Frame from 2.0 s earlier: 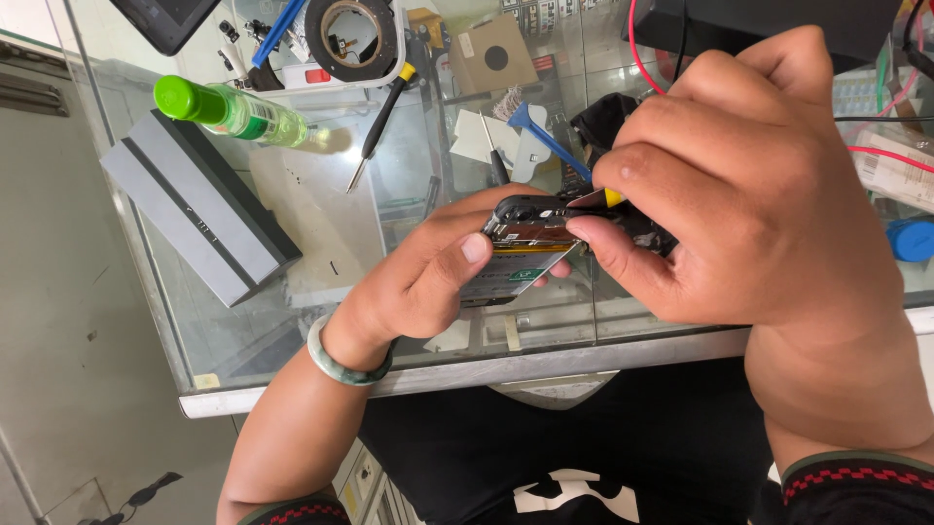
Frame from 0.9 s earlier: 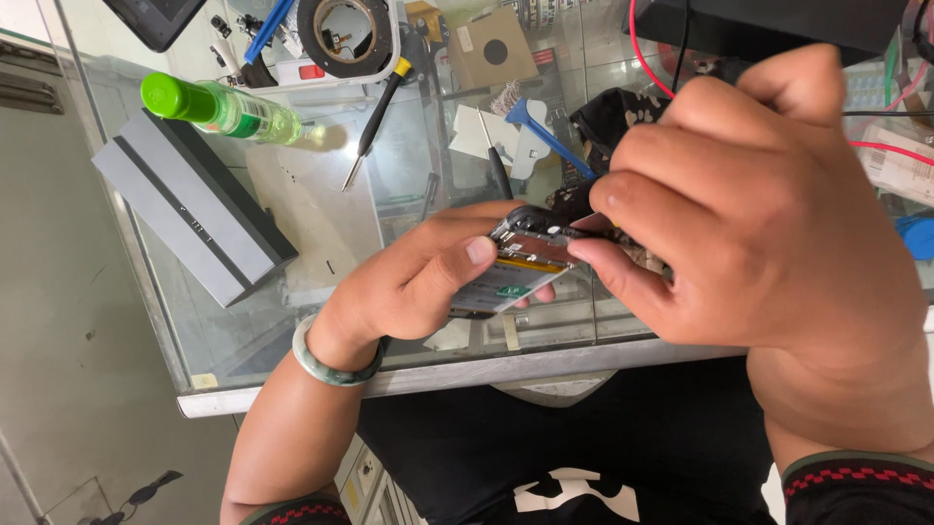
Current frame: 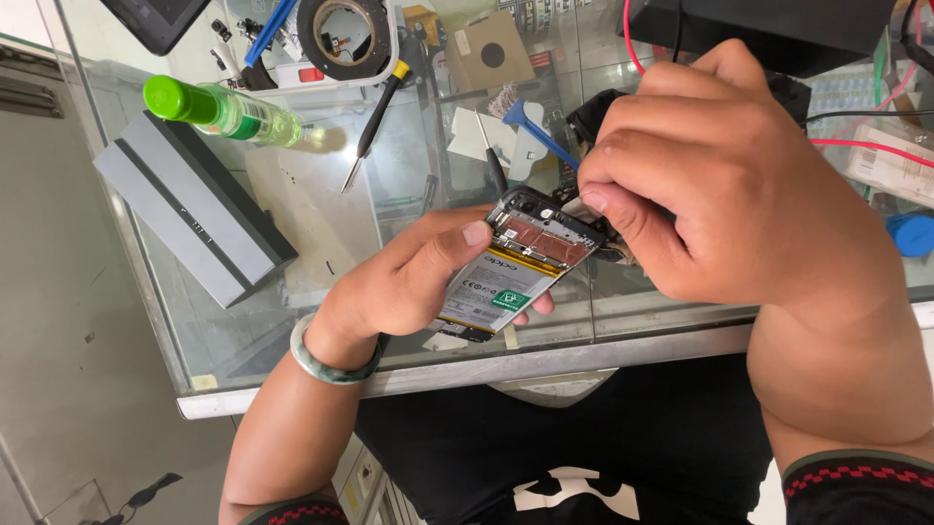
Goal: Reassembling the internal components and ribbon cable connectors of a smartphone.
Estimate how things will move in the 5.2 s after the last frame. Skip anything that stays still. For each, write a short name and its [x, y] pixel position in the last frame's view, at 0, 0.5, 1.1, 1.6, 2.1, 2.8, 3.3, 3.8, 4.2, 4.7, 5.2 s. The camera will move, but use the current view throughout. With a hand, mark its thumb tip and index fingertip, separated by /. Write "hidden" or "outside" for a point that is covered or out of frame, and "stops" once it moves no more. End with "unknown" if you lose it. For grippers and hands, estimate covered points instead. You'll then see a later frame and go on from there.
opened Oppo smartphone: [514, 264] [511, 254] [483, 308] [484, 322] [487, 317] [495, 226] [490, 221] [493, 220] [496, 224] [495, 213] [475, 213]
flat metal pry tool with white, yellow and blue label: [575, 203] [588, 187] [675, 377] [665, 401] [679, 403] [674, 171] [647, 146] [642, 149] [662, 141] [617, 175] [522, 288]
black motherboard cover bracket: [552, 216] [548, 199] hidden hidden hidden [500, 168] [499, 139] [502, 139] [509, 150] [493, 150] [421, 230]
left hand: [491, 225]/[560, 254] [487, 215]/[556, 241] [409, 343]/[520, 278] [398, 364]/[518, 298] [408, 345]/[529, 293] [435, 206]/[539, 192] [435, 173]/[545, 173] [438, 168]/[546, 177] [442, 182]/[551, 189] [430, 210]/[505, 111] [487, 299]/[424, 143]
right hand: [598, 159]/[616, 205] [601, 144]/[627, 176] [538, 307]/[582, 275] [555, 320]/[584, 304] [544, 322]/[588, 305] [561, 163]/[591, 166] [555, 136]/[580, 136] [557, 135]/[578, 137] [580, 131]/[603, 101] [610, 183]/[630, 139] [551, 316]/[544, 273]

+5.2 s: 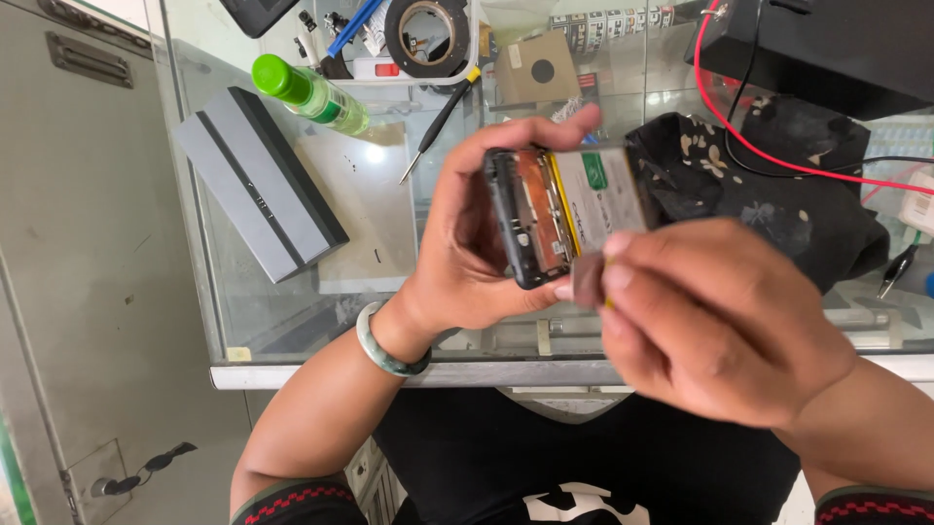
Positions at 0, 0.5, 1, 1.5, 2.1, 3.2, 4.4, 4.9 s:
opened Oppo smartphone: [566, 207] [549, 185] [540, 174] [513, 142] [476, 145] [463, 145] [436, 166] [442, 168]
flat metal pry tool with white, yellow and blue label: [595, 286] [531, 318] [531, 312] [539, 293] [547, 305] [551, 303] [545, 304] [549, 331]
black motherboard cover bracket: [511, 219] [474, 225] [474, 229] [470, 250] [478, 266] [463, 260] [499, 246] [507, 247]
left hand: [563, 291]/[528, 137] [549, 272]/[481, 156] [551, 260]/[477, 158] [543, 235]/[446, 187] [538, 227]/[442, 235] [533, 228]/[421, 224] [306, 148]/[446, 83] [308, 151]/[471, 88]
right hand: [620, 315]/[623, 272] [561, 329]/[547, 311] [558, 328]/[541, 300] [567, 310]/[560, 286] [562, 306]/[561, 299] [557, 322]/[553, 290] [539, 283]/[544, 259] [523, 309]/[521, 283]

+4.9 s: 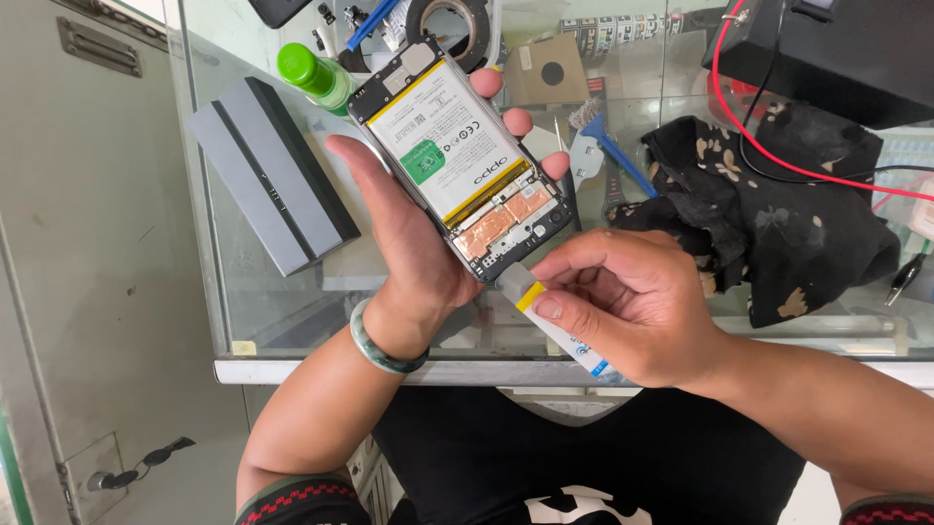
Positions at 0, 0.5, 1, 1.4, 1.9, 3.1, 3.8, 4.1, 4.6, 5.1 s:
opened Oppo smartphone: [461, 160] [449, 156] [433, 155] [424, 157] [417, 166] [434, 177] [442, 180] [455, 174] [449, 168] [446, 162]
flat metal pry tool with white, yellow and blue label: [563, 327] [569, 326] [570, 323] [563, 302] [556, 302] [551, 307] [565, 285] [651, 254] [603, 178] [633, 195]
black motherboard cover bracket: [524, 242] [528, 243] [523, 244] [523, 245] [523, 251] [535, 258] [524, 248] [530, 261] [526, 258] [525, 252]
left hand: [328, 140]/[493, 81] [318, 160]/[482, 78] [301, 178]/[463, 79] [293, 187]/[429, 84] [287, 204]/[408, 80] [314, 210]/[459, 127] [326, 211]/[481, 137] [345, 167]/[490, 112] [337, 159]/[486, 99] [337, 158]/[486, 100]
right hand: [538, 304]/[537, 278] [548, 297]/[547, 273] [552, 290]/[551, 269] [559, 280]/[555, 265] [558, 286]/[552, 278] [546, 279]/[576, 327] [569, 265]/[588, 304] [647, 183]/[629, 210] [588, 190]/[597, 150] [549, 238]/[534, 237]

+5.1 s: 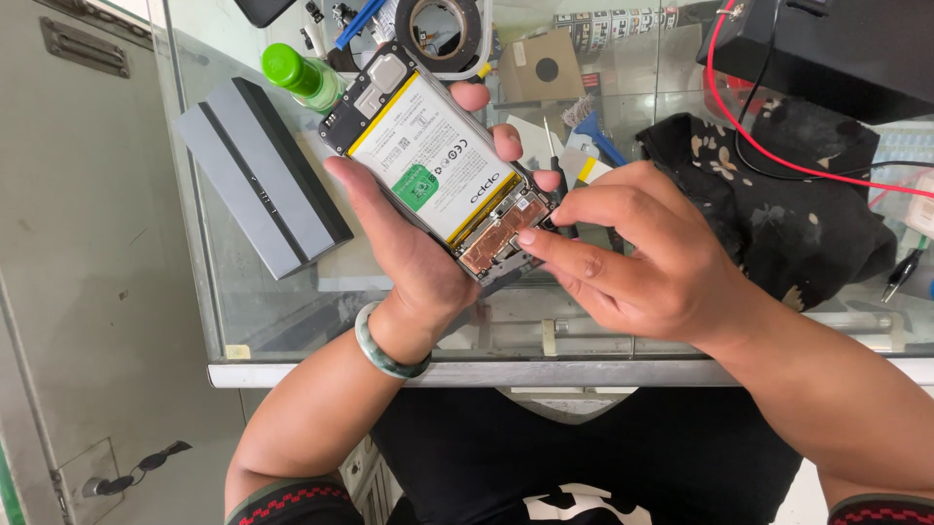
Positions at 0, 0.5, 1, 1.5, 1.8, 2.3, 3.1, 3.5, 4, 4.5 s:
opened Oppo smartphone: [439, 163] [441, 161] [422, 152] [416, 147] [440, 144] [587, 171] [607, 246] [591, 261] [586, 256] [591, 277]
black motherboard cover bracket: [521, 254] [666, 147] [565, 166] [570, 130] [590, 105] [713, 31] [748, 79] [590, 114] [601, 138] [601, 138]
left hand: [327, 161]/[479, 100] [324, 161]/[468, 95] [307, 145]/[419, 68] [307, 150]/[388, 56] [329, 156]/[383, 56] [579, 255]/[520, 137] [541, 216]/[617, 187] [534, 224]/[615, 176] [550, 232]/[601, 191] [575, 250]/[612, 218]
right hand: [545, 239]/[530, 239] [653, 150]/[653, 140] [596, 208]/[607, 170] [624, 134]/[607, 116] [651, 106]/[650, 80] [728, 51]/[744, 43] [826, 68]/[828, 59] [629, 105]/[617, 110] [698, 213]/[674, 186] [628, 217]/[616, 201]

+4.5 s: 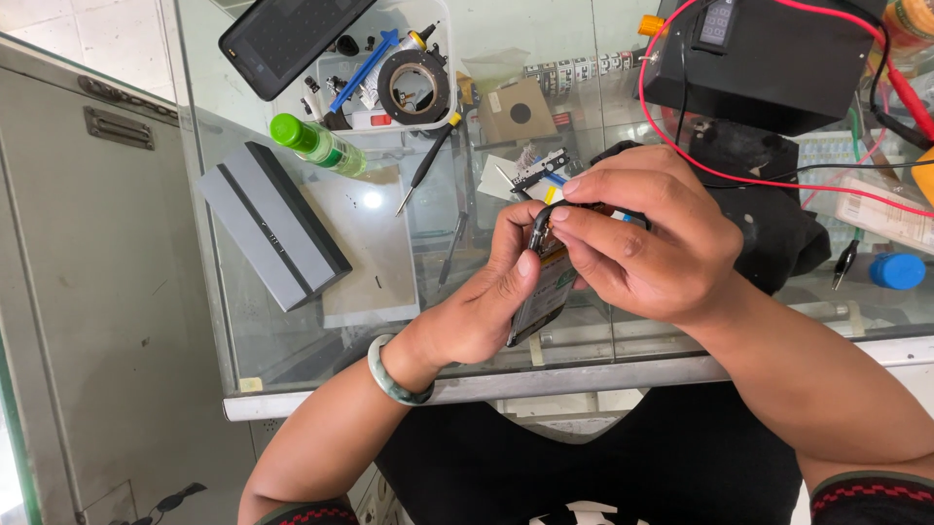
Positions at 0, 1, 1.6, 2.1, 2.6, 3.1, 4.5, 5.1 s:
opened Oppo smartphone: [547, 280] [562, 283] [511, 214] [515, 214] [539, 201] [531, 190] [512, 202] [521, 211]
left hand: [531, 259]/[565, 232] [526, 256]/[565, 246] [402, 194]/[468, 160] [419, 193]/[477, 139] [465, 227]/[495, 155] [464, 217]/[500, 163] [456, 196]/[475, 175] [434, 201]/[466, 132]
right hand: [566, 227]/[557, 215] [559, 254]/[580, 212] [530, 237]/[541, 225] [593, 185]/[569, 200] [582, 175]/[568, 175] [543, 197]/[556, 178] [526, 226]/[527, 191] [542, 250]/[529, 205]

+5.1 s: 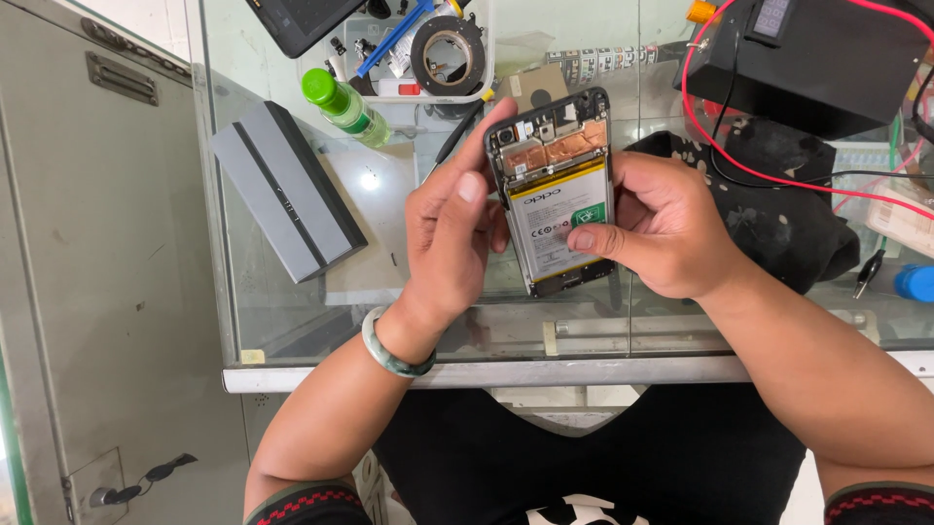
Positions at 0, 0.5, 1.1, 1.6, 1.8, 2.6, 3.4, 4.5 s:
opened Oppo smartphone: [556, 194] [464, 140] [435, 156] [495, 217] [504, 228] [554, 248] [553, 244] [530, 206]
blue cleaning brush: [603, 169] [603, 169] [595, 171] [601, 185] [662, 236] [710, 238] [727, 201] [719, 193]
left hand: [473, 175]/[505, 107] [388, 108]/[479, 61] [360, 113]/[410, 36] [434, 174]/[531, 98] [448, 191]/[552, 119] [545, 214]/[617, 169] [542, 204]/[612, 213] [494, 160]/[574, 106]
right hand: [572, 237]/[560, 190] [774, 36]/[752, 24] [585, 181]/[609, 172] [616, 205]/[606, 180] [665, 225]/[653, 232] [669, 242]/[670, 213] [676, 189]/[669, 184] [680, 173]/[675, 180]

